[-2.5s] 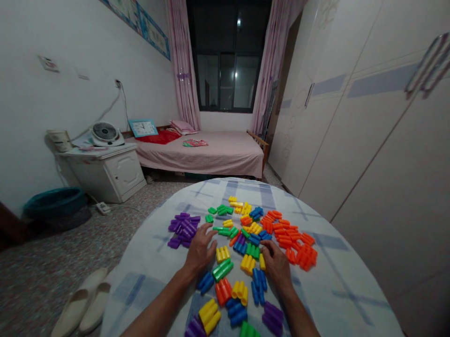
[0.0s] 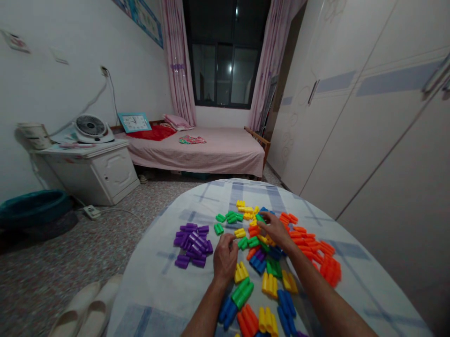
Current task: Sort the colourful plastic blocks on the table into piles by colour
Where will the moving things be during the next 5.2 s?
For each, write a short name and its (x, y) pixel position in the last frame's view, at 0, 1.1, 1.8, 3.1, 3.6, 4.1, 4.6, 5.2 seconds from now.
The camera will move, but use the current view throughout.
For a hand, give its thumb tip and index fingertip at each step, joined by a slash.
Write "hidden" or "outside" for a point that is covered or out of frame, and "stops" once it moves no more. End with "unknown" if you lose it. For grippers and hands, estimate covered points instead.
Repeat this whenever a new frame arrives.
green plastic block: (260, 219) (225, 231) stops
orange plastic block: (254, 230) (254, 251) (258, 252) (253, 244) (285, 234) (283, 230) stops
orange plastic block: (252, 253) (252, 253) (252, 253) (252, 253) (252, 253) (254, 251) (295, 225) (298, 231)
right hand: (261, 220)/(260, 213) (258, 248)/(252, 244) (258, 255)/(253, 252) (252, 250)/(251, 236) (283, 235)/(279, 230) (252, 254)/(248, 243) (291, 224)/(288, 221) (330, 252)/(329, 247)

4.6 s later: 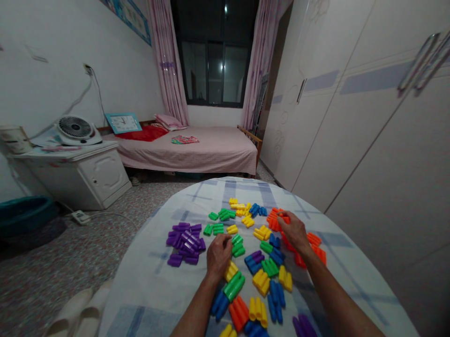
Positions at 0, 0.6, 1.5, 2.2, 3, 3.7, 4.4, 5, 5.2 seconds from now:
pair of green plastic blocks: (238, 245) (238, 245) (238, 245) (238, 247) (239, 244) (218, 222) (215, 220) stops
small yellow plastic block: (232, 229) (232, 229) (232, 229) (232, 229) (232, 229) (232, 229) (241, 220) (249, 219) (247, 217)
left hand: (230, 240)/(233, 238) (230, 240)/(233, 239) (233, 250)/(235, 247) (235, 258)/(236, 249) (241, 251)/(240, 237) (221, 226)/(222, 217) (241, 225)/(244, 220) (247, 226)/(250, 224) (245, 226)/(247, 220)
right hand: (280, 218)/(277, 216) (316, 242)/(316, 237) (311, 242)/(307, 236) (309, 241)/(306, 236) stops

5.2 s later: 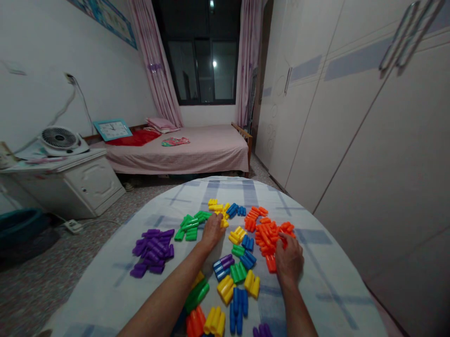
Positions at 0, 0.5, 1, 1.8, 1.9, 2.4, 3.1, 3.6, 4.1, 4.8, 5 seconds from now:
bunch of blue plastic blocks: (236, 211) (236, 211) (236, 211) (248, 213) (246, 211) (163, 272) (158, 299) (143, 308) hidden hidden hidden
small yellow plastic block: (222, 218) (215, 212) (207, 211) (207, 211) (207, 211) (207, 211) (207, 211) (207, 211) (207, 211) (212, 212) (213, 212)
left hand: (222, 227)/(224, 220) (217, 215)/(216, 208) (235, 215)/(236, 203) (245, 214)/(252, 213) (242, 214)/(250, 210) (157, 278)/(169, 260) (168, 296)/(164, 286) (155, 297)/(152, 287) (211, 223)/(205, 213) (222, 215)/(221, 205) (213, 216)/(213, 212)

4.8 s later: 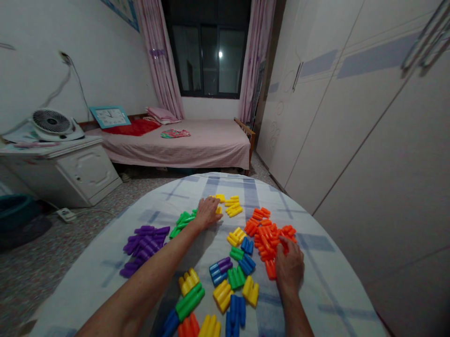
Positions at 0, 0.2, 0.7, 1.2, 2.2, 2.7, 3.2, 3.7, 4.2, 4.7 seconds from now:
yellow three-tube block: (188, 281) (188, 281) (188, 281) (188, 281) (188, 281) (188, 281) (188, 281) (188, 281) (188, 279) (198, 257)
left hand: (222, 214)/(221, 203) (212, 215)/(212, 210) (199, 236)/(193, 215) (210, 220)/(205, 204) (198, 252)/(203, 241) (162, 323)/(171, 308) (157, 314)/(164, 300) (148, 321)/(160, 308) (183, 285)/(188, 262) (198, 264)/(202, 245)
right hand: (282, 245)/(280, 238) (282, 245)/(280, 238) (282, 246)/(280, 238) (282, 245)/(280, 238) (282, 245)/(280, 237) (279, 245)/(278, 237) (273, 271)/(278, 257) (280, 297)/(286, 274) (276, 295)/(278, 273) (275, 293)/(275, 273)

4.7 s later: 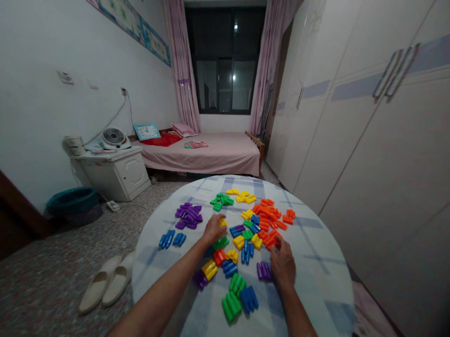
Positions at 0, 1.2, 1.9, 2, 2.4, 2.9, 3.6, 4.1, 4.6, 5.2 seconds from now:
yellow three-tube block: (223, 223) hidden hidden hidden (245, 191) (237, 205) stops
yellow three-tube block: (247, 214) (247, 214) (251, 215) (249, 214) (244, 190) stops
blue plastic block: (255, 220) (255, 220) (255, 220) (255, 220) (255, 220) (256, 218) (248, 215) (235, 232) (232, 228) (236, 229)
left hand: (223, 226)/(225, 217) (248, 220)/(252, 210) (249, 219)/(254, 212) (248, 219)/(253, 211) (246, 196)/(245, 188) (251, 234)/(261, 225) (244, 220)/(246, 216) (234, 240)/(236, 228) (229, 234)/(232, 228) (236, 237)/(241, 225)

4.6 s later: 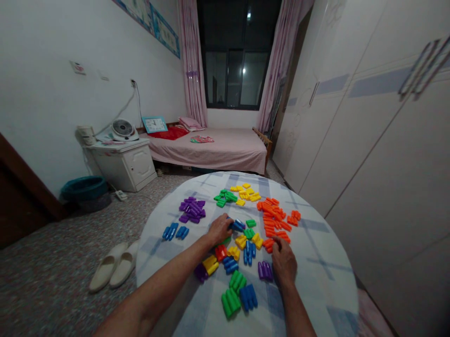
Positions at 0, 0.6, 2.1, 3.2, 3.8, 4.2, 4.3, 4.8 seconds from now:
blue plastic block: (236, 226) (239, 227) hidden (181, 232) stops
blue and purple blocks: (240, 226) (241, 228) hidden (191, 228) stops
small green plastic block: (251, 223) (251, 223) (251, 223) (257, 225) (255, 221) (250, 215) (243, 206) (229, 214)
long green plastic block: (223, 240) (223, 240) (223, 240) hidden hidden hidden hidden (223, 211)
left hand: (232, 231)/(235, 225) (239, 234)/(244, 223) (196, 228)/(196, 217) (254, 228)/(253, 222) (252, 225)/(254, 221) (247, 218)/(250, 212) (240, 209)/(243, 203) (225, 214)/(227, 210)

